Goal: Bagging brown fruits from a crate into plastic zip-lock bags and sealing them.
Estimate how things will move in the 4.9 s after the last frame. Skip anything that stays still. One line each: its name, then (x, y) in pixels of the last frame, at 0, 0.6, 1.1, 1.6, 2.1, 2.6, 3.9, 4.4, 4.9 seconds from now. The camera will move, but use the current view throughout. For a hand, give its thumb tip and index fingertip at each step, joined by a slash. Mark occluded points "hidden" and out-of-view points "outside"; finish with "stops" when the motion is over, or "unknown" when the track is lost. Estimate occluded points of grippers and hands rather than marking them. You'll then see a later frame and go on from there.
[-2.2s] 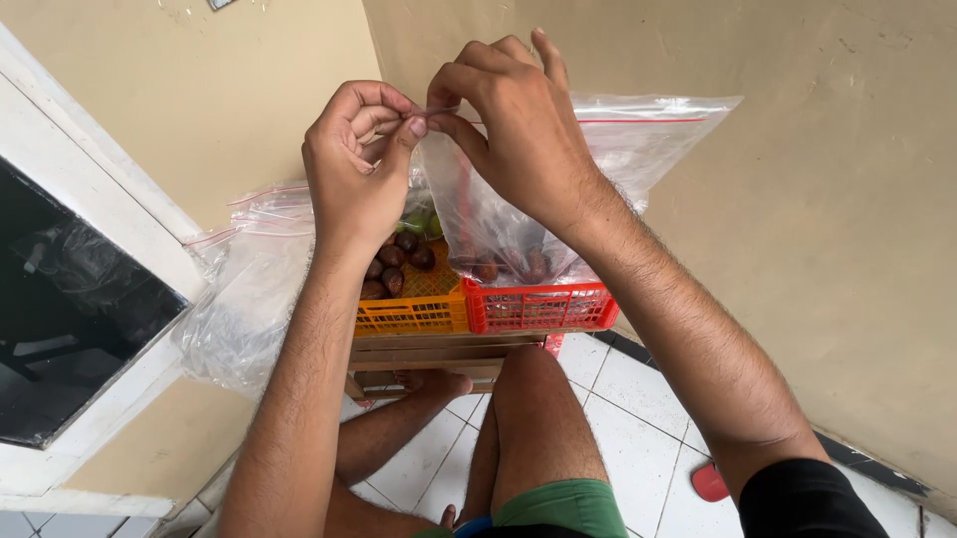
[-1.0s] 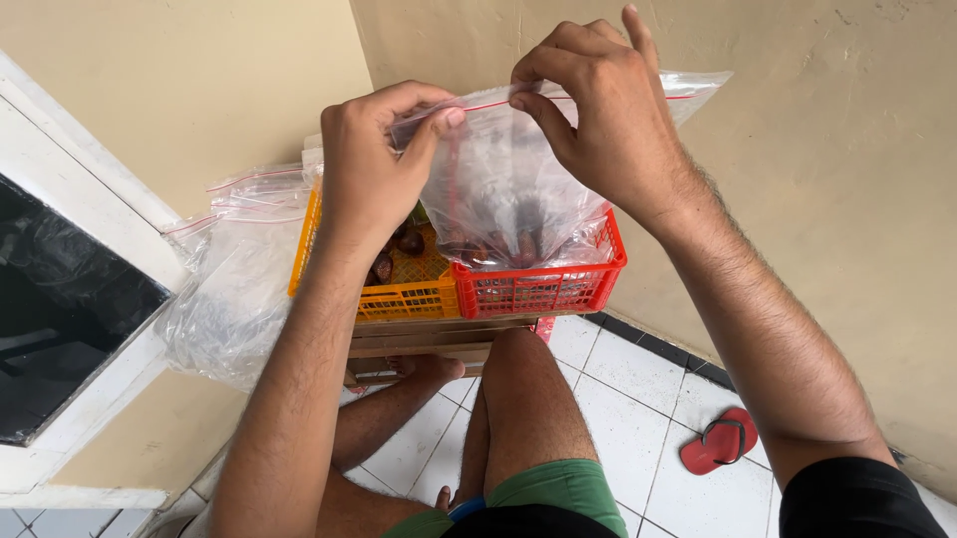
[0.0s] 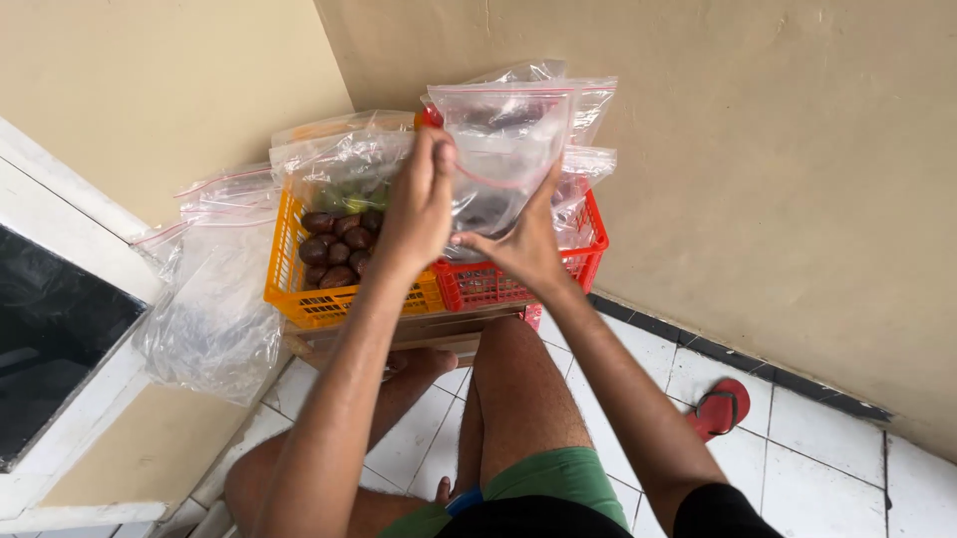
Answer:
clear zip-lock bag with brown fruits: (493, 179) (481, 192) (482, 182) (495, 173) (494, 181) (489, 181) (521, 180) (539, 188) (547, 190)
left hand: (444, 147)/(453, 155) (480, 193)/(470, 201) (410, 127)/(422, 143) (398, 113)/(407, 138) (397, 112)/(407, 135) (402, 115)/(411, 138) (504, 117)/(504, 123) (530, 114)/(537, 126) (543, 129)/(540, 133)
right hand: (445, 239)/(560, 140) (463, 245)/(482, 217) (517, 137)/(541, 32) (545, 105)/(548, 94) (514, 122)/(521, 101) (518, 102)/(524, 105) (561, 116)/(564, 106) (554, 123)/(557, 114) (581, 117)/(552, 117)

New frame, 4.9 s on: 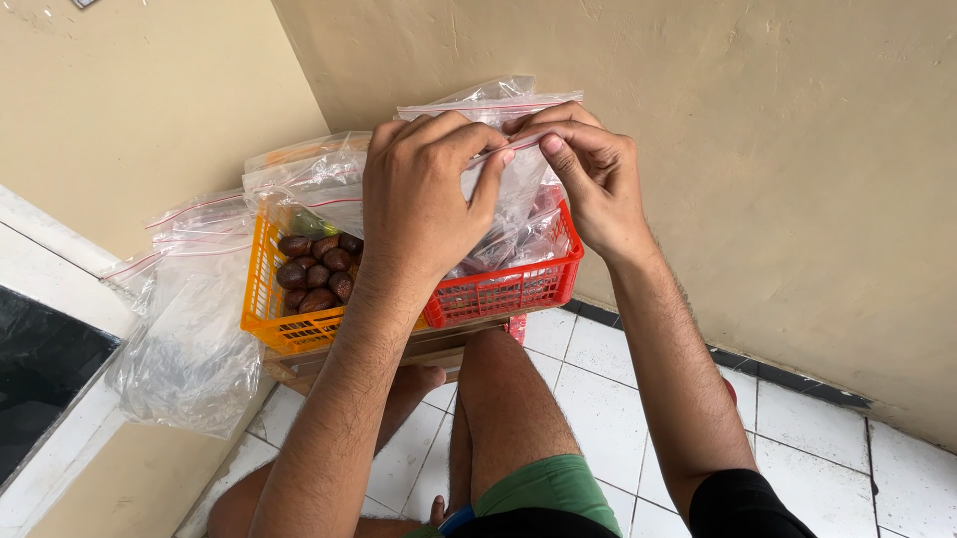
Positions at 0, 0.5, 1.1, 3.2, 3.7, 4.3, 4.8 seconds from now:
clear zip-lock bag with brown fruits: (513, 209) (511, 209) (458, 182) (472, 137) (472, 173) (475, 196) (477, 209)
left hand: (504, 151)/(502, 155) (500, 154)/(492, 158) (317, 161)/(293, 138) (354, 53)/(358, 59) (374, 129)/(370, 110) (368, 156)/(372, 146) (376, 170)/(374, 198)
right hand: (540, 138)/(512, 138) (541, 134)/(543, 145) (598, 86)/(593, 84) unknown

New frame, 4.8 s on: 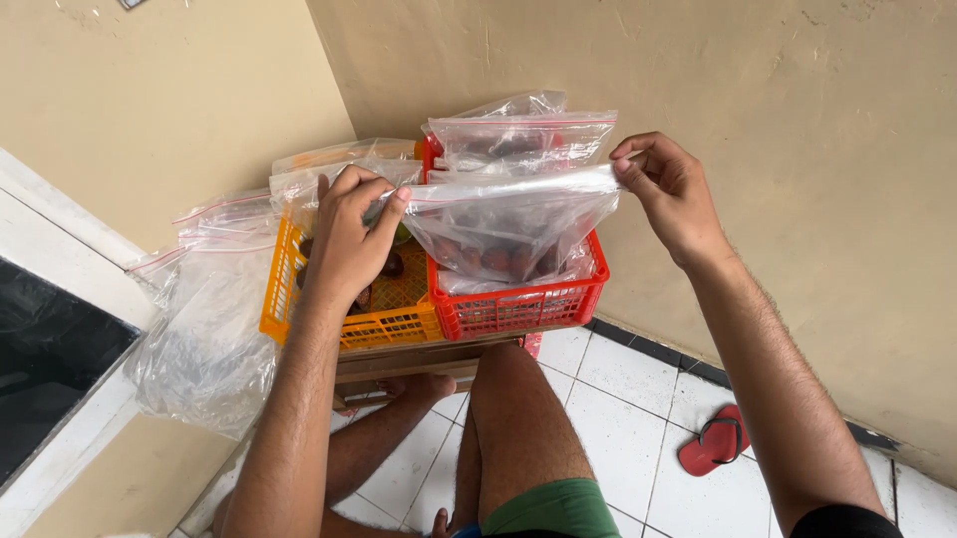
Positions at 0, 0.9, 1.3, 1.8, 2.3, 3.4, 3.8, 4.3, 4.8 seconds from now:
clear zip-lock bag with brown fruits: (504, 229) (515, 234) (508, 240) (516, 251) (495, 261) (494, 258) (512, 247) stops
left hand: (405, 185)/(401, 212) (377, 204)/(407, 204) (410, 230)/(415, 206) (431, 226)/(420, 263) (434, 240)/(425, 278) (398, 238)/(397, 227) (333, 274)/(329, 279) (334, 275)/(328, 283) (326, 273)/(326, 288)
right hand: (618, 159)/(612, 155) (613, 187)/(604, 175) (593, 200)/(592, 188) (601, 191)/(583, 196) (507, 244)/(508, 236) (502, 257)/(502, 226) (483, 202)/(483, 170) (480, 186)/(476, 175) (339, 286)/(333, 277)

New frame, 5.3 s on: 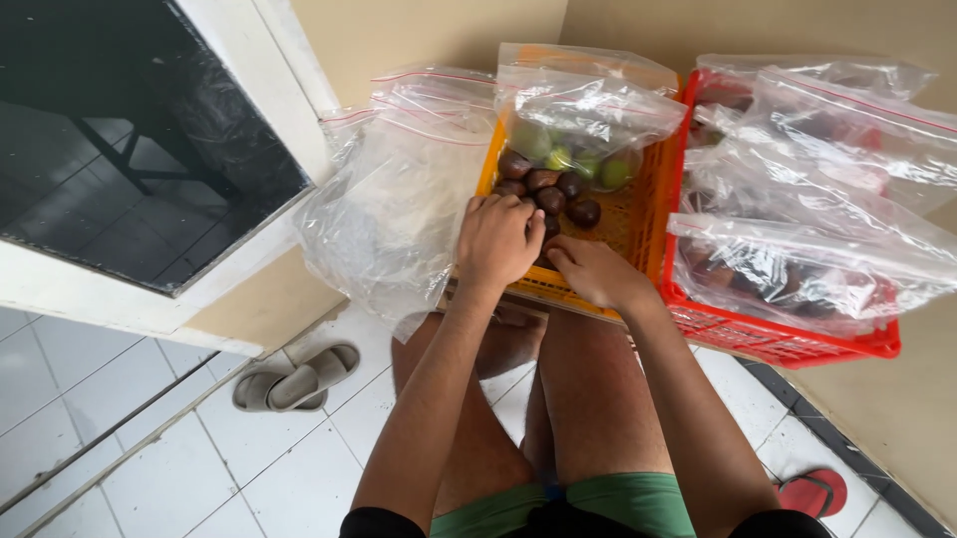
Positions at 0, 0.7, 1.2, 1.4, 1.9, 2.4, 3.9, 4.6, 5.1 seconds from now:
empty clear zip-lock bag: (392, 227) (392, 227) (394, 206) (389, 219) (426, 76) (495, 210) (597, 251) (578, 274) (554, 285)
left hand: (540, 211)/(527, 235) (545, 206)/(536, 213) (415, 205)/(404, 193) (389, 197)/(392, 193) (394, 46)/(403, 35) (493, 189)/(514, 169) (584, 337)/(602, 325) (497, 343)/(489, 332) (547, 348)/(523, 314)
right hand: (545, 246)/(550, 239) (554, 244)/(548, 243) (562, 244)/(554, 240) (561, 245)/(553, 240) (557, 248)/(553, 246) (581, 246)/(581, 215) (642, 317)/(722, 281) (671, 301)/(668, 316) (640, 305)/(649, 330)

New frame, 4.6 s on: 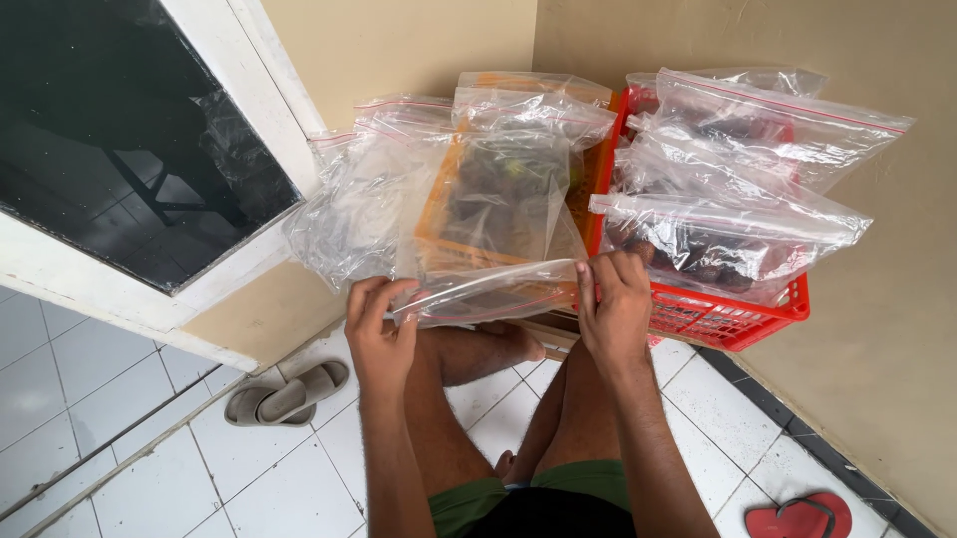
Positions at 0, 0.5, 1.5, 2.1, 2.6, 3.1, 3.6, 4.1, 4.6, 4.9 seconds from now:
empty clear zip-lock bag: (493, 232) (470, 241) (448, 259) (438, 249) (451, 255) (464, 247) (488, 253) (480, 243) stops
left hand: (425, 295)/(415, 283) (463, 293)/(447, 269) (388, 307)/(395, 310) (359, 308)/(368, 295) (342, 306)/(352, 290) (398, 293)/(393, 284) (416, 316)/(406, 316) (418, 299)/(381, 274) (410, 290)/(382, 277) (387, 278)/(391, 271)
right hand: (584, 261)/(584, 277) (554, 263)/(566, 287) (567, 261)/(551, 280) (564, 269)/(560, 267) (573, 278)/(558, 271) (549, 289)/(567, 260) (584, 299)/(598, 258) (548, 285)/(575, 229) (552, 272)/(572, 240) (550, 270)/(543, 267)

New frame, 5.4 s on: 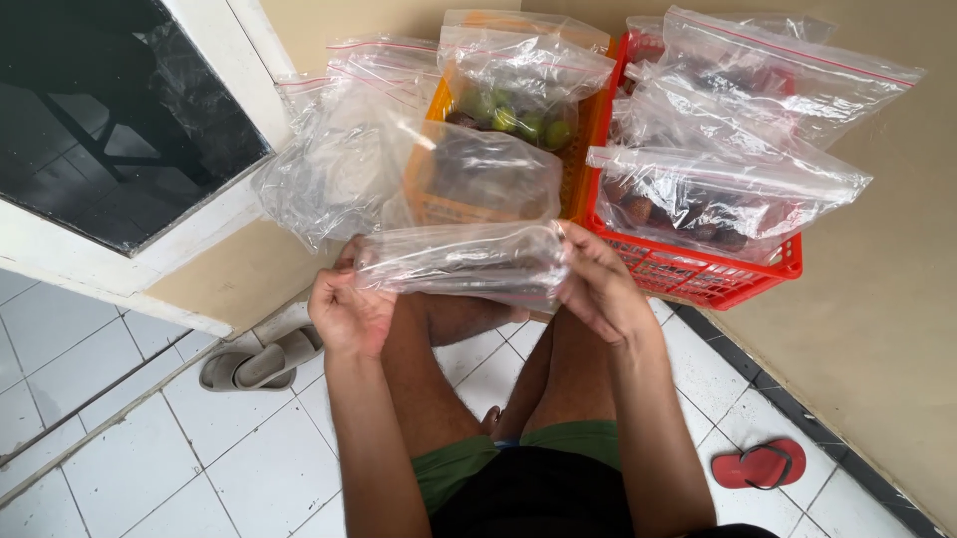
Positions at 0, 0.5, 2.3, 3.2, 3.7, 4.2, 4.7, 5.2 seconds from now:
empty clear zip-lock bag: (471, 217) (466, 227) (498, 193) (479, 246) (478, 242) (448, 237) (477, 273) (510, 279)
left hand: (349, 266)/(364, 244) (354, 277)/(365, 256) (368, 238)/(335, 212) (394, 263)/(408, 260) (394, 258)/(405, 264) (335, 269)/(359, 275) (326, 281)/(351, 303) (432, 306)/(418, 291)
right hand: (561, 250)/(545, 240) (566, 251)/(568, 239) (593, 211)/(648, 163) (579, 257)/(560, 256) (582, 257)/(566, 258) (570, 275)/(558, 264) (600, 269)/(565, 275) (615, 255)/(593, 265)

